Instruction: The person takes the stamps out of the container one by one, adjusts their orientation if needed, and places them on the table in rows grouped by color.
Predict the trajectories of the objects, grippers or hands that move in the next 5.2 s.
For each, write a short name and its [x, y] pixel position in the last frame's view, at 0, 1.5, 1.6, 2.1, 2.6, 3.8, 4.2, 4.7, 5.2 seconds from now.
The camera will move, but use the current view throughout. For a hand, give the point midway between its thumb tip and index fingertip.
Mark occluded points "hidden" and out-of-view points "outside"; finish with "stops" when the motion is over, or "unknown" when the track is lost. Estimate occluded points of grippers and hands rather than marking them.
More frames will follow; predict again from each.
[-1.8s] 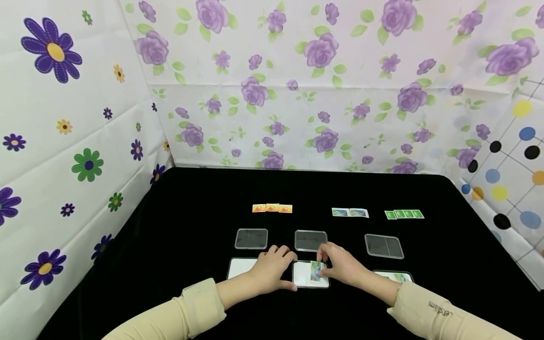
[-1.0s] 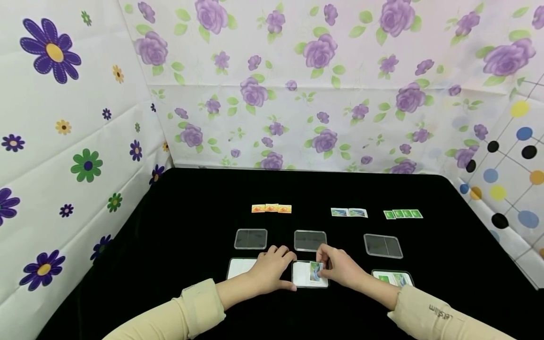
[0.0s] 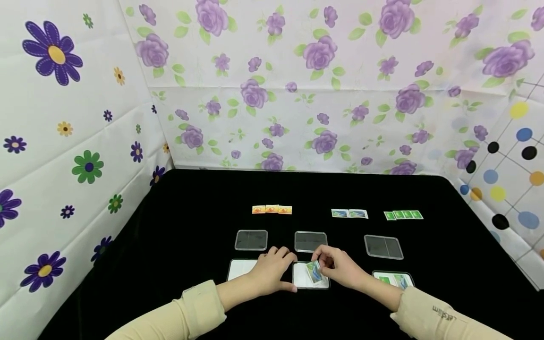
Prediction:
blue-green landscape stamp: [314, 272] [326, 249] [328, 248] [332, 243] [336, 237] [335, 221] [332, 217] [328, 214] [324, 214]
right hand: [313, 263] [322, 243] [323, 241] [326, 237] [331, 230] [330, 215] [327, 210] [323, 208] [319, 208]

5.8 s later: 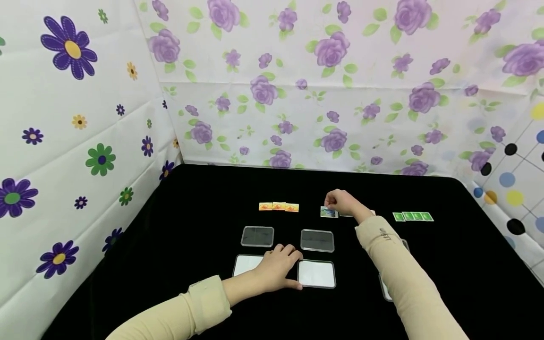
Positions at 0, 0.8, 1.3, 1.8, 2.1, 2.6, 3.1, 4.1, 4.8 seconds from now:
right hand: [324, 207] [325, 205] [325, 204] [325, 205] [325, 205] [324, 204] [330, 205] [341, 209] [355, 230]

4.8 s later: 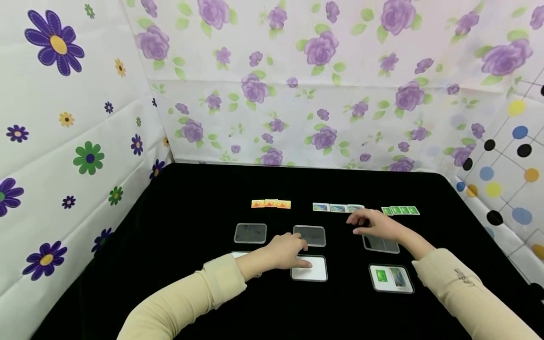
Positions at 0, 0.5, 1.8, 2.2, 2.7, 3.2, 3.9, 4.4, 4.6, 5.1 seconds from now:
left hand: [306, 257] [320, 259] [371, 258] [376, 267] stops
right hand: [345, 225] [366, 248] [397, 273] stops

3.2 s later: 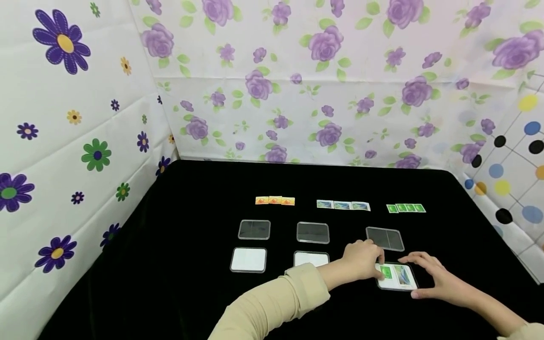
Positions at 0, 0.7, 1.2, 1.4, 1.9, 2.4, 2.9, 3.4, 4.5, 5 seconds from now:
small green stamp: [386, 272] [387, 272] [388, 273] [389, 274] [389, 276] [390, 278] [391, 269] [383, 245] [383, 206] [382, 205]
left hand: [376, 269] [376, 268] [377, 268] [378, 268] [378, 270] [379, 268] [380, 261] [373, 240] [373, 202] [372, 200]

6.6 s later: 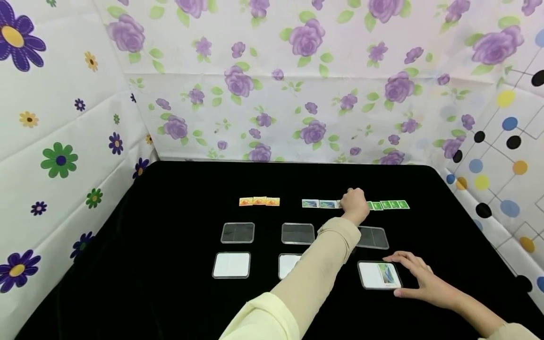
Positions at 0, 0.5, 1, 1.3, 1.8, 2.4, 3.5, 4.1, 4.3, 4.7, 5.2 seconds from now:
left hand: [357, 201] [355, 202] [360, 204] [365, 206] [368, 218] [375, 236] [369, 263] [377, 268] stops

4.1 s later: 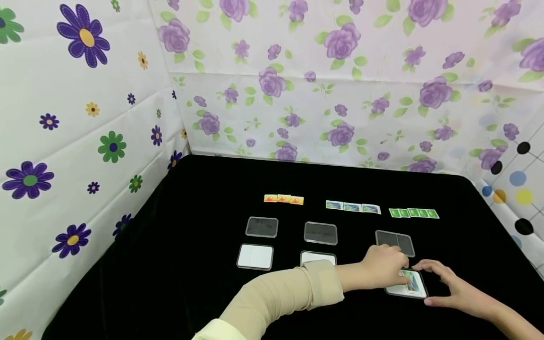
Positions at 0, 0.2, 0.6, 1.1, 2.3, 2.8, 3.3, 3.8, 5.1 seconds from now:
blue-green landscape stamp: [411, 281] [411, 281] [412, 281] [412, 281] [411, 281] [412, 282] [411, 280] [404, 271] [372, 243]
left hand: [403, 274] [406, 276] [405, 276] [404, 277] [405, 279] [405, 279] [407, 276] [399, 264] [363, 237]

